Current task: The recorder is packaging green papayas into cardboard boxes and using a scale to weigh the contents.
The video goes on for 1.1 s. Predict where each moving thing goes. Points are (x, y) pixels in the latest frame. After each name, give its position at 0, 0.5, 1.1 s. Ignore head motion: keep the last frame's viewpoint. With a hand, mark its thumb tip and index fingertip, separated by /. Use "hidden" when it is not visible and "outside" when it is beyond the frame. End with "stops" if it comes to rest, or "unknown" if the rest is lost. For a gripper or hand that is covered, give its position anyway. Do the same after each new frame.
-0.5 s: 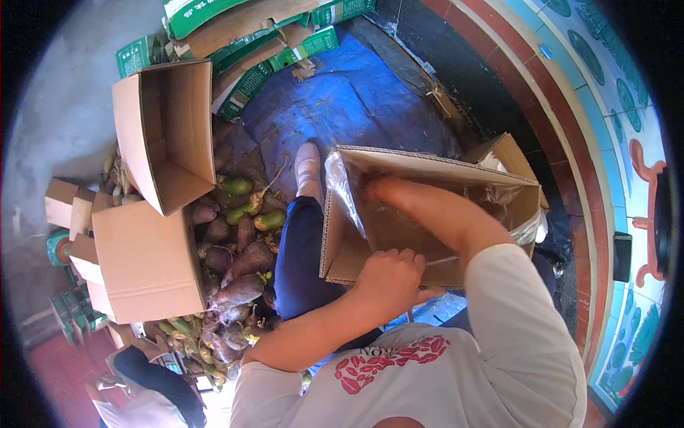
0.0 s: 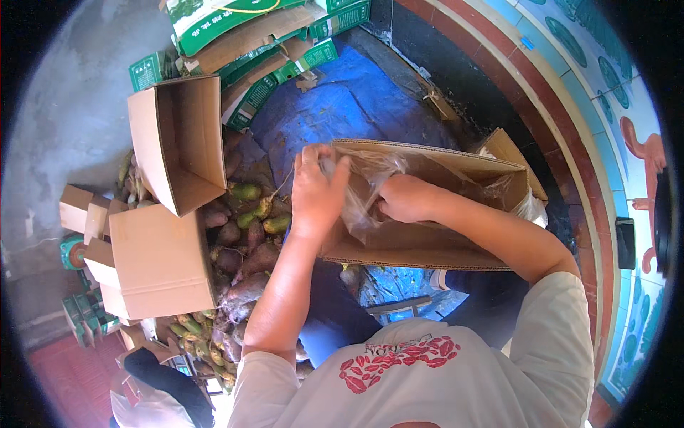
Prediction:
clear plastic liner bag: (406, 193) (410, 198) (416, 202)
left hand: (341, 160)/(329, 152) (313, 188)/(318, 183) (406, 250)/(392, 223)
right hand: (384, 205)/(382, 198) (358, 206)/(350, 192) (424, 243)/(419, 237)

